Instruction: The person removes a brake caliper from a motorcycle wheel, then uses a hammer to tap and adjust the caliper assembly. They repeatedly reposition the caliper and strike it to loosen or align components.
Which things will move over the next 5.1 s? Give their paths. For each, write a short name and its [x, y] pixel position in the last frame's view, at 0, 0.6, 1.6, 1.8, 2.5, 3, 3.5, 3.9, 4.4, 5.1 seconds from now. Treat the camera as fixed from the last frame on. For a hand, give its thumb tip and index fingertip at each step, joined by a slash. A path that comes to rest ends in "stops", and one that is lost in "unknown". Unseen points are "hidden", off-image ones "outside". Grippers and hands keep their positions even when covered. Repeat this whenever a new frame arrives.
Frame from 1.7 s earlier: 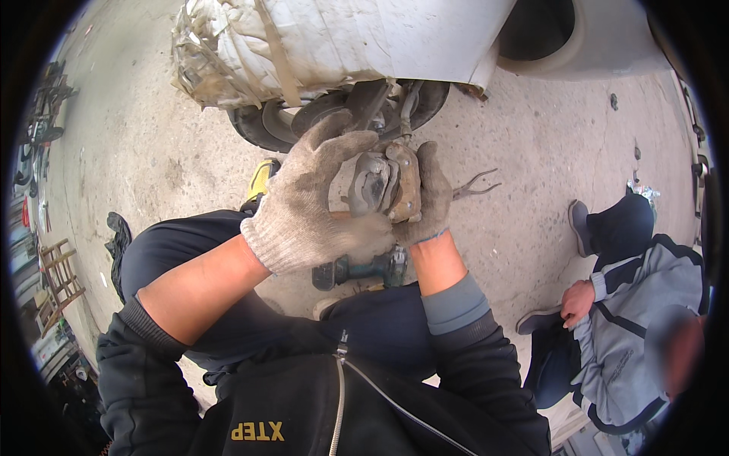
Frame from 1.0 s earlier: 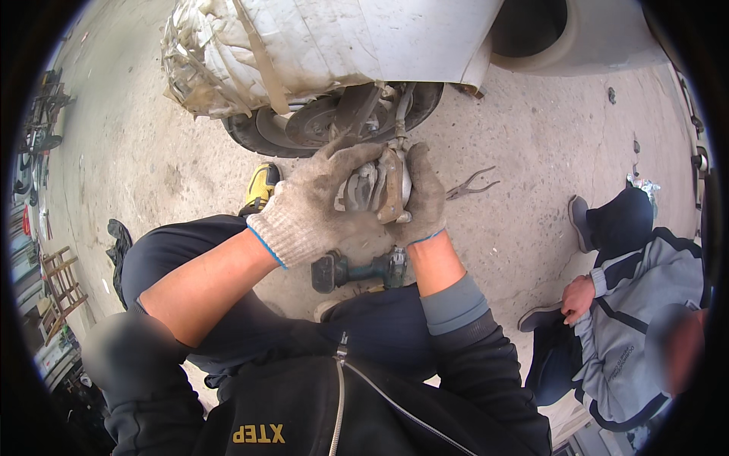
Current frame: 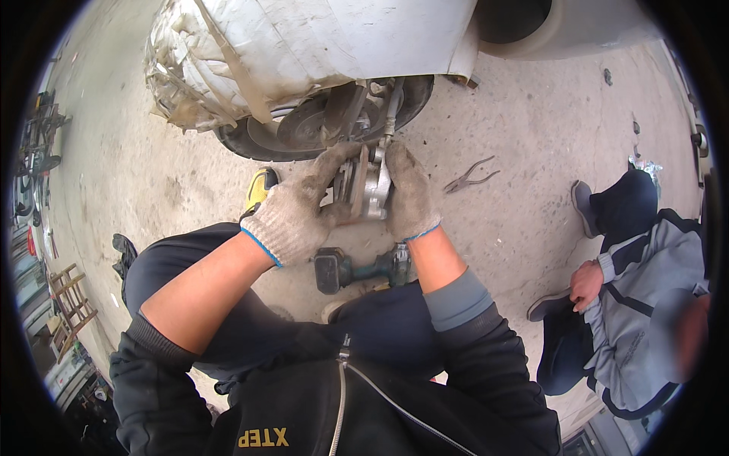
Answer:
left hand: [346, 207]/[355, 146] [349, 218]/[352, 143] [350, 219]/[354, 144] [358, 216]/[354, 142] [350, 220]/[355, 140] [352, 220]/[353, 139] [355, 220]/[356, 141] [358, 221]/[358, 141] [370, 225]/[359, 142] [369, 221]/[351, 139]
right hand: [393, 140]/[368, 142] [408, 136]/[365, 140] [414, 137]/[363, 145] [409, 140]/[363, 145] [407, 141]/[363, 146] [407, 139]/[362, 144] [414, 135]/[362, 145] [416, 135]/[364, 145] [419, 136]/[368, 142] [407, 138]/[367, 144]

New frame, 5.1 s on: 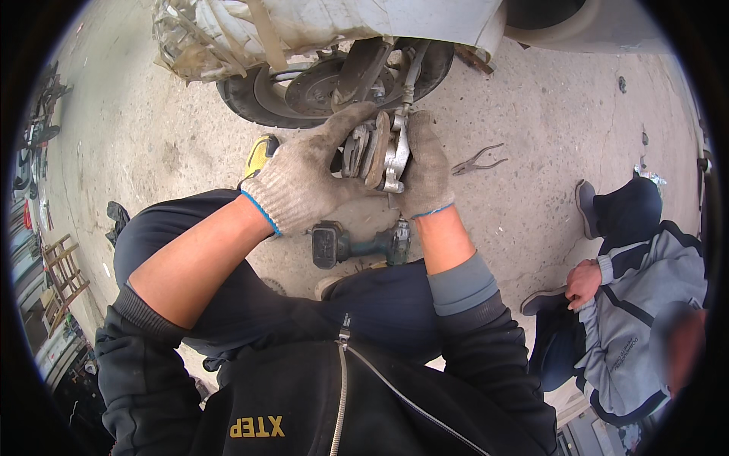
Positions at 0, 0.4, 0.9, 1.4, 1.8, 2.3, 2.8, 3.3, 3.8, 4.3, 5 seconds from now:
silver brake caliper with rusty bracket: [376, 150] [383, 144] stops
left hand: [377, 191]/[363, 106] [355, 177]/[347, 125] [361, 170]/[353, 146] [366, 197]/[380, 165] [320, 170]/[324, 140] [325, 173]/[329, 144] [327, 174]/[329, 148] [328, 173]/[329, 148] [330, 175]/[332, 149] stops
right hand: [422, 110]/[380, 113] [405, 114]/[392, 115] [404, 119]/[396, 115] stops

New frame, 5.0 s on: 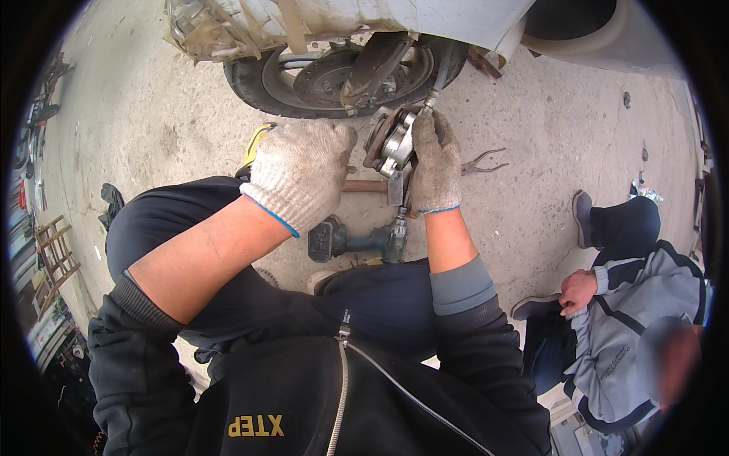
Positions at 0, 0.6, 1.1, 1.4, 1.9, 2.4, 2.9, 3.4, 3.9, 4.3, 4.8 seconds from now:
left hand: [338, 168]/[337, 143] [377, 162]/[355, 138] [378, 157]/[354, 154] [377, 157]/[354, 153] [386, 161]/[359, 143] [384, 166]/[353, 137] [386, 170]/[350, 121] [387, 169]/[354, 107] [387, 174]/[360, 103] [363, 164]/[363, 87] [353, 160]/[373, 95]
right hand: [418, 115]/[407, 110] [420, 114]/[405, 109] [421, 115]/[405, 109] [421, 114]/[405, 107] [433, 113]/[402, 107] stops

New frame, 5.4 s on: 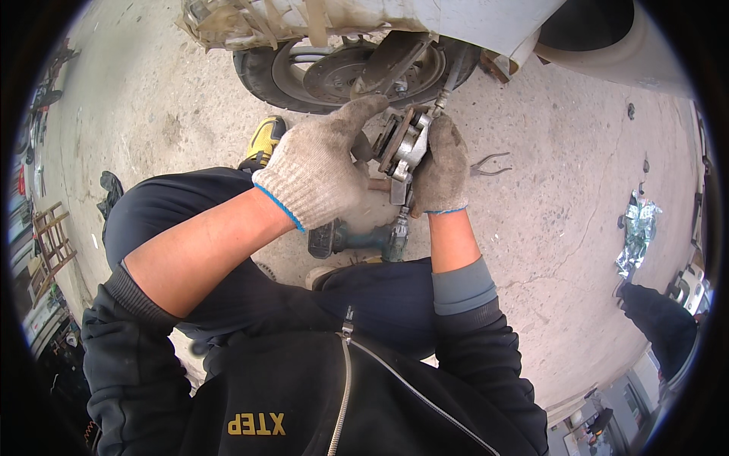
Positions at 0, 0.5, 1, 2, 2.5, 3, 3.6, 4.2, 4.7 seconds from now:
left hand: [351, 160]/[378, 103] [353, 162]/[378, 107] [359, 167]/[379, 112] [349, 158]/[376, 109] [349, 155]/[377, 107] [350, 154]/[376, 110] [374, 160]/[377, 118] [370, 150]/[373, 119] [367, 144]/[371, 116]
right hand: [441, 115]/[418, 109] [441, 116]/[417, 109] [437, 114]/[416, 110] [418, 114]/[410, 106] [416, 112]/[409, 105] [416, 111]/[410, 104] [416, 112]/[411, 105] [414, 127]/[411, 108] [409, 127]/[407, 108]

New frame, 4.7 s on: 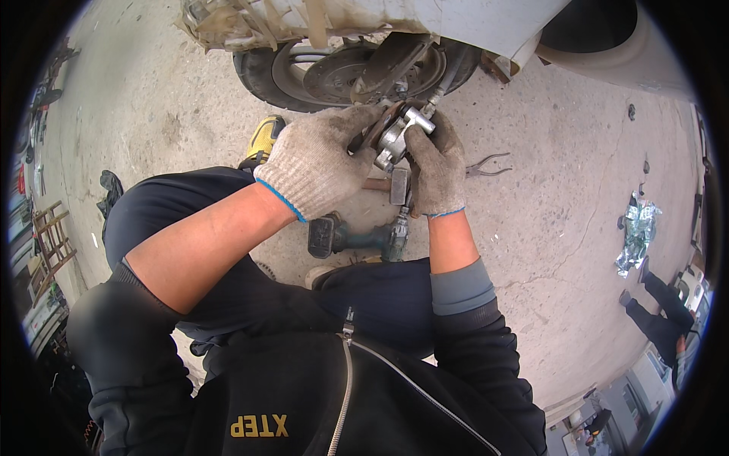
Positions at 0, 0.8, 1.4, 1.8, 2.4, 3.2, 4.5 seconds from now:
silver brake caliper with rusty bracket: [396, 133] [396, 133] [395, 133] [395, 134] [396, 132] [405, 136] [387, 146]
left hand: [367, 145]/[371, 116] [368, 146]/[372, 119] [369, 148]/[372, 117] [369, 153]/[375, 113] [369, 150]/[375, 115] [384, 171]/[381, 140] [397, 94]/[407, 113]
right hand: [409, 128]/[407, 108] [408, 126]/[408, 107] [406, 127]/[408, 106] [409, 128]/[410, 105] [410, 129]/[409, 106] [427, 128]/[411, 104] [440, 186]/[428, 191]

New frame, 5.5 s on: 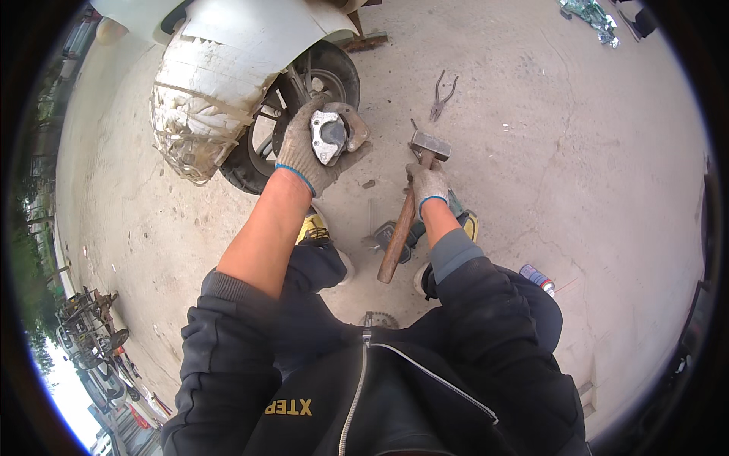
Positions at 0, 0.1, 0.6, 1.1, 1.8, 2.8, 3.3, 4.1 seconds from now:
silver brake caliper with rusty bracket: [336, 133] [337, 131] [349, 122] [352, 123] [351, 129] [365, 135] [367, 140] [350, 138]
wooden-handled sledge hammer: [411, 199] [424, 204] [325, 268] [196, 278] [263, 208] [181, 153] [259, 114] [328, 150]
left hand: [319, 101]/[346, 111] [327, 93]/[349, 106] [330, 90]/[357, 98] [328, 91]/[361, 104] [322, 96]/[356, 105] [326, 103]/[360, 114] [334, 105]/[362, 119] [320, 96]/[357, 105]
right hand: [408, 167]/[413, 164] [422, 151]/[428, 145] [393, 195]/[404, 194] [428, 173]/[443, 142] [410, 196]/[417, 178] [407, 149]/[400, 128] [447, 137]/[450, 113] [385, 166]/[392, 159]

